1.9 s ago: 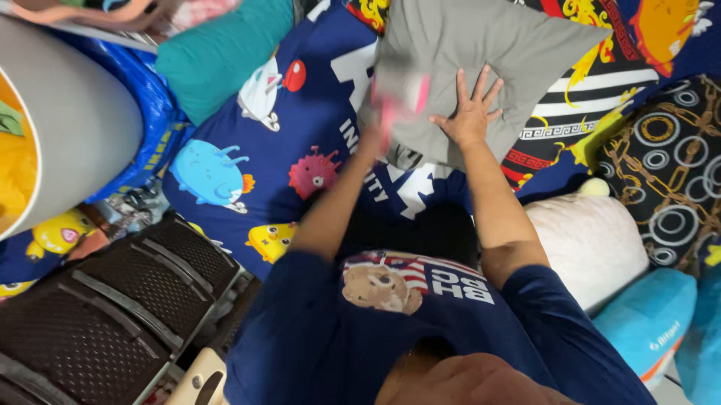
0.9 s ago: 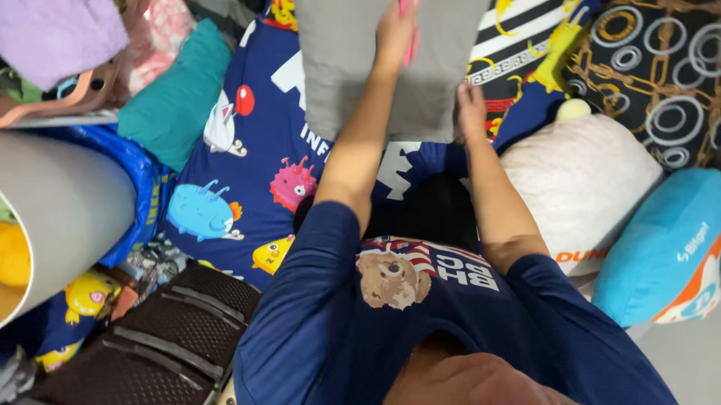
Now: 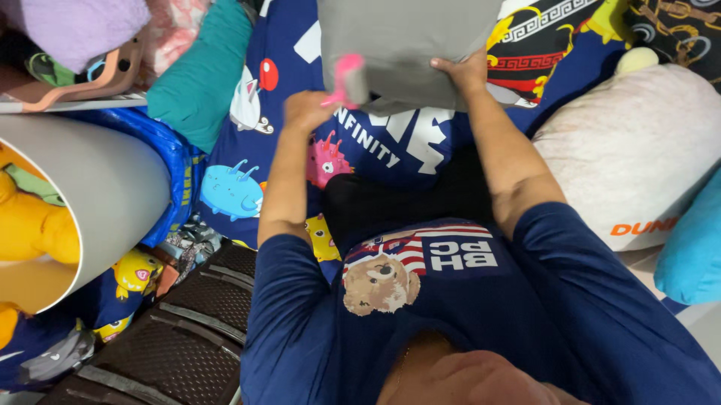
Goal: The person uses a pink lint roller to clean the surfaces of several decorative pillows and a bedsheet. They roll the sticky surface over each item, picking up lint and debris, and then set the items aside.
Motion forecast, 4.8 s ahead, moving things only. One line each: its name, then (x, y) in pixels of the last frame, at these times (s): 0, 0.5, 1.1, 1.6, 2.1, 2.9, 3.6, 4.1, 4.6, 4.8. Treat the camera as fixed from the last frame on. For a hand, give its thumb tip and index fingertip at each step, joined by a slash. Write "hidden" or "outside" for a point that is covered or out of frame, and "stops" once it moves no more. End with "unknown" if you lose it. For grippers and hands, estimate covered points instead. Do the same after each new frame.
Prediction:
pink lint roller: (347, 84) outside outside outside outside outside (87, 370) (141, 261) (308, 229) (320, 179)
plain gray pillow: (406, 39) outside outside (663, 73) stops
navy cartoon-print pillow: (39, 351) (39, 351) (39, 351) (39, 351) (39, 351) outside (31, 308) (132, 179) (323, 97) (328, 97)
left hand: (343, 105)/(331, 106) (277, 17)/(292, 25) outside outside outside (109, 395)/(101, 398) (89, 358)/(40, 374) (146, 256)/(78, 272) (289, 240)/(287, 233) (314, 206)/(302, 187)
right hand: (433, 62)/(464, 34) (460, 34)/(446, 27) outside outside outside outside unknown

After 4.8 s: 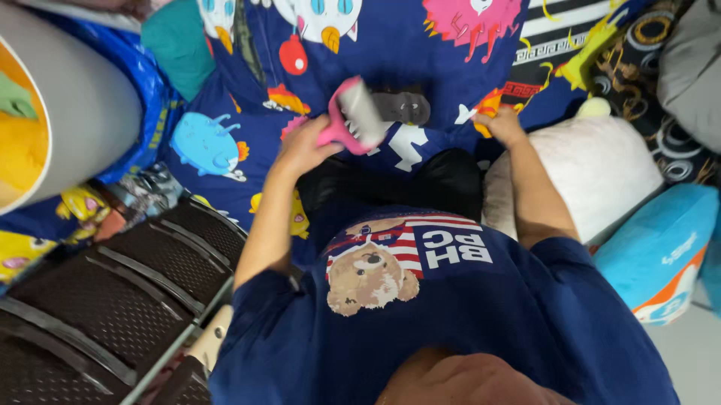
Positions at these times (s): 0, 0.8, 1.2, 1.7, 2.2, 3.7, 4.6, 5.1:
pink lint roller: (353, 118) (462, 100) (303, 48) (405, 36) (428, 7) outside outside (169, 71)
navy cartoon-print pillow: (372, 39) (374, 58) (382, 39) (364, 33) (346, 21) (307, 29) stops
left hand: (339, 146)/(330, 122) (429, 107)/(431, 99) (321, 55)/(309, 55) (376, 49)/(362, 50) (409, 17)/(397, 13) outside outside (175, 94)/(180, 89)
right hand: (471, 113)/(475, 103) (497, 125)/(493, 122) (502, 119)/(502, 113) (496, 103)/(501, 103) (492, 74)/(502, 83) (386, 63)/outside (344, 75)/outside (340, 71)/outside

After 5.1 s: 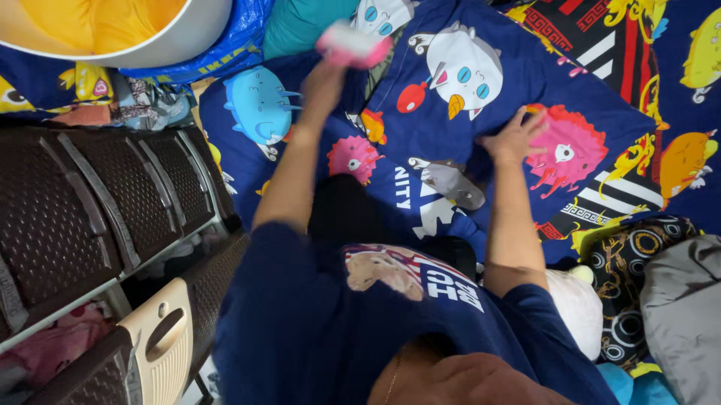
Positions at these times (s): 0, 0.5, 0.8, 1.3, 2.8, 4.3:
pink lint roller: (351, 47) (345, 136) (371, 23) (400, 41) (422, 170) (527, 35)
navy cartoon-print pillow: (496, 107) (496, 107) (496, 107) (496, 107) (496, 107) (558, 161)
left hand: (343, 66)/(344, 64) (340, 131)/(335, 126) (364, 33)/(358, 34) (387, 64)/(379, 59) (428, 176)/(425, 165) (504, 55)/(509, 30)
right hand: (471, 142)/(518, 103) (441, 126)/(460, 86) (430, 149)/(451, 109) (436, 167)/(449, 125) (520, 193)/(562, 198) (663, 262)/(652, 248)

